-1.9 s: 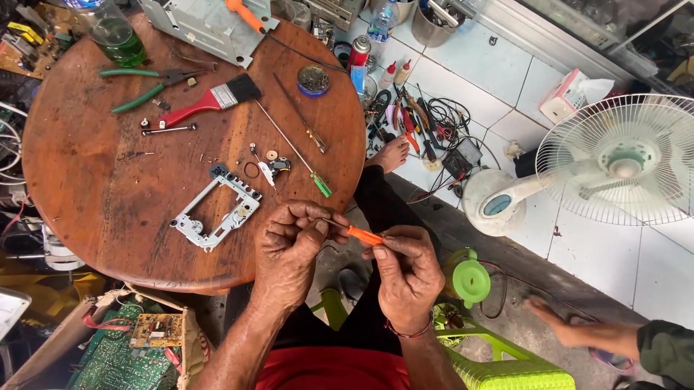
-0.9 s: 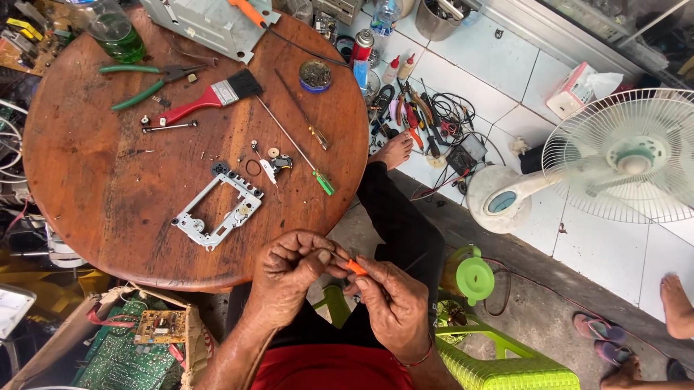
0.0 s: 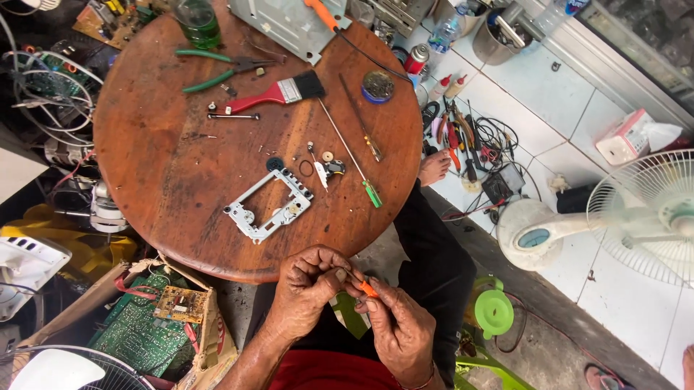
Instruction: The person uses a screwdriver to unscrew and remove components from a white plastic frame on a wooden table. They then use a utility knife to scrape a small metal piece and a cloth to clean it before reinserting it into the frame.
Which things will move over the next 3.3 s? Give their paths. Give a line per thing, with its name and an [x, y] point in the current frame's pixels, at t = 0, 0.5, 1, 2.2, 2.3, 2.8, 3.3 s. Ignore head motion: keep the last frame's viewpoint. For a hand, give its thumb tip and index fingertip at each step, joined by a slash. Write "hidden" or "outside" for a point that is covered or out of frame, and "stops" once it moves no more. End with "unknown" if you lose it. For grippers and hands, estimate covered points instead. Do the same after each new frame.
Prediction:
small orange-handled screwdriver: [363, 285] [282, 245] [211, 262] [287, 227] [297, 262] [318, 285] hidden
small piece of sandpaper: [267, 47] [267, 47] hidden [299, 183] [269, 250] [332, 242] [298, 285]
left hand: [346, 269]/[351, 272] [260, 222]/[269, 221] [209, 228]/[224, 249] [287, 234]/[297, 203] [305, 253]/[317, 266] [309, 298]/[330, 265] [319, 301]/[332, 319]
right hand: [369, 302]/[371, 280] [309, 257]/[302, 231] [269, 53]/[259, 53] [319, 189]/[313, 178] [296, 246]/[295, 234] [352, 245]/[357, 242] [319, 277]/[325, 270]

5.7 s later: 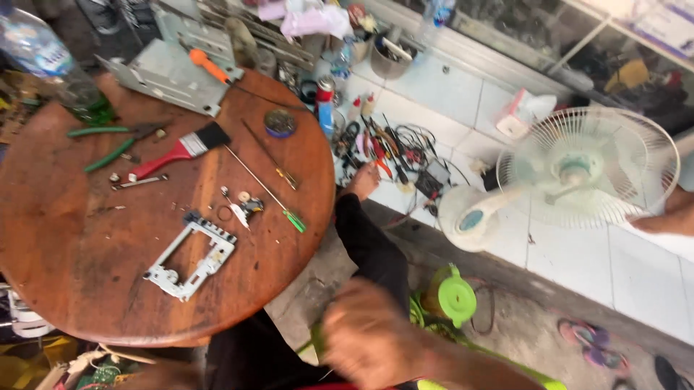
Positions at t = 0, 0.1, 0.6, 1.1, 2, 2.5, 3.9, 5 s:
small orange-handled screwdriver: hidden hidden [216, 320] [217, 315] [236, 358] [201, 351] [199, 355] [203, 359]
small piece of sandpaper: hidden hidden [228, 313] [227, 303] [272, 348] [251, 319] [224, 328] [259, 301]
right hand: [329, 359]/[335, 362] [357, 317]/[361, 324] [239, 307]/[227, 297] [257, 314]/[255, 308] [275, 371]/[271, 354] [266, 339]/[261, 323] [251, 316]/[234, 319] [280, 300]/[248, 305]

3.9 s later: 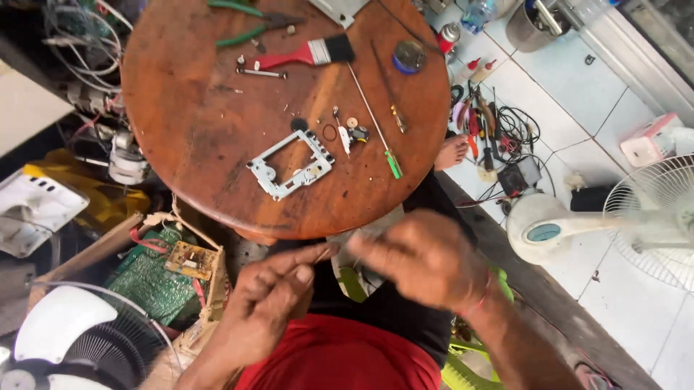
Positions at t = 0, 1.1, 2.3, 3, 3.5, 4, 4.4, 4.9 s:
small orange-handled screwdriver: [314, 261] [316, 266] [326, 269] [315, 283] [309, 281] [312, 272] [314, 265] hidden
small piece of sandpaper: [349, 247] [379, 235] [372, 235] [369, 234] [360, 241] [357, 241] [355, 241] [306, 276]
left hand: [312, 280]/[343, 261] [304, 271]/[329, 244] [314, 277]/[330, 261] [302, 273]/[330, 265] [305, 270]/[328, 261] [303, 281]/[330, 269] [307, 273]/[329, 259] [304, 270]/[326, 264]
right hand: [375, 246]/[361, 242] [396, 242]/[372, 234] [392, 251]/[368, 235] [364, 251]/[347, 247] [369, 257]/[354, 249] [348, 267]/[325, 258] [372, 254]/[358, 242] [337, 270]/[316, 265]

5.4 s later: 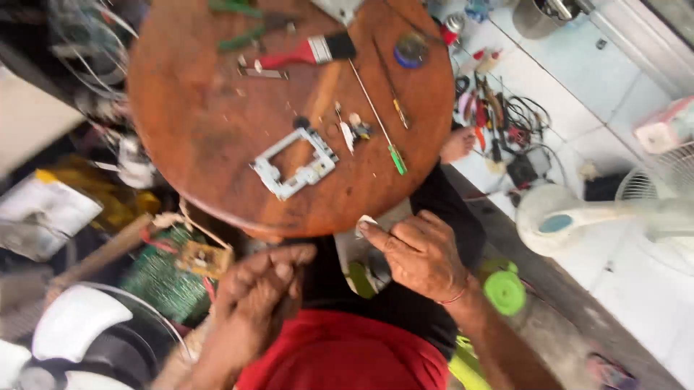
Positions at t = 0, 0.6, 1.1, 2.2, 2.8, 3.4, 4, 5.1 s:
small orange-handled screwdriver: hidden [306, 272] [316, 266] hidden [309, 257] [305, 240] [321, 247] [314, 243]
small piece of sandpaper: [365, 226] [357, 236] [350, 241] [305, 268] [372, 235] [323, 223] [320, 218] [317, 223]
left hand: [294, 274]/[319, 261] [301, 275]/[320, 263] [306, 275]/[318, 263] [300, 285]/[320, 267] [301, 257]/[314, 251] [305, 245]/[305, 242] [317, 252]/[329, 261] [315, 239]/[323, 238]
right hand: [388, 240]/[366, 232] [363, 246]/[346, 241] [366, 251]/[350, 245] [328, 280]/[302, 274] [384, 254]/[374, 234] [329, 237]/[321, 228] [326, 231]/[319, 220] [328, 248]/[311, 221]

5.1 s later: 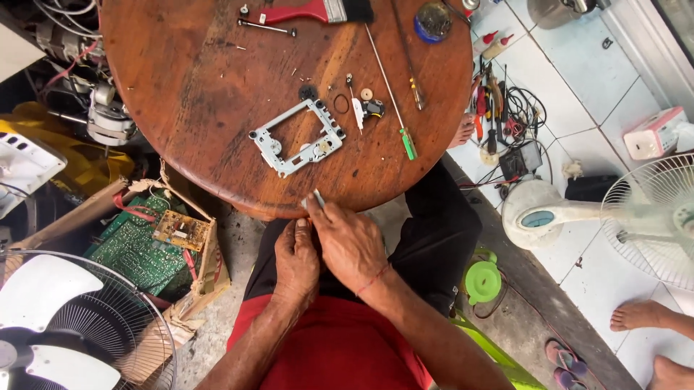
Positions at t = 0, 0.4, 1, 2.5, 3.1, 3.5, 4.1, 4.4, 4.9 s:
small piece of sandpaper: [313, 199] [313, 206] [317, 192] [310, 190] [303, 208] [300, 213] [305, 198] [300, 203] [297, 198]
left hand: [309, 215]/[315, 214] [307, 215]/[318, 213] [304, 222]/[311, 236] [302, 222]/[314, 235] [308, 216]/[317, 221] [310, 220]/[319, 224] [304, 222]/[317, 231] [305, 215]/[319, 217] [298, 217]/[315, 227]
right hand: [324, 226]/[307, 196] [324, 229]/[306, 195] [338, 219]/[323, 192] [329, 214]/[312, 186] [318, 227]/[303, 195] [318, 231]/[301, 197] [323, 227]/[309, 196] [316, 230]/[301, 195] [319, 223]/[304, 189]

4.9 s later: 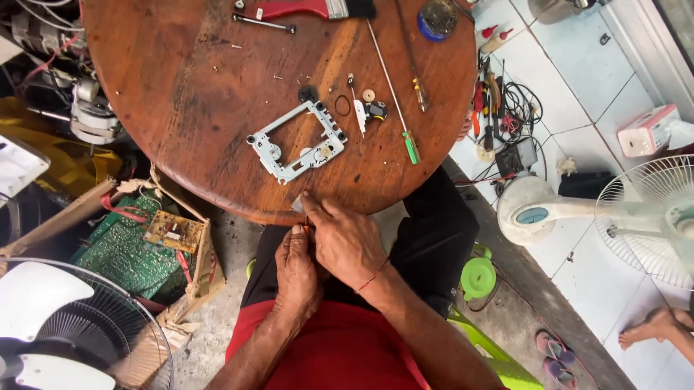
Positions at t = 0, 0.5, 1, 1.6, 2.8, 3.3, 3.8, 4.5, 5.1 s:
small piece of sandpaper: [299, 204] [321, 200] [299, 207] [326, 191] [316, 204] [303, 215] [297, 211] [306, 208] [308, 212]
left hand: [300, 223]/[317, 232] [308, 230]/[314, 249] [311, 229]/[323, 226] [306, 224]/[316, 255] [304, 230]/[322, 243] [309, 218]/[323, 215] [302, 227]/[317, 241] [304, 231]/[321, 245] [308, 217]/[331, 221]
right hand: [322, 229]/[306, 194] [337, 223]/[324, 199] [319, 233]/[302, 202] [338, 224]/[323, 195] [337, 228]/[322, 201] [323, 241]/[305, 210] [315, 231]/[301, 205] [328, 228]/[312, 202] [320, 229]/[302, 202]

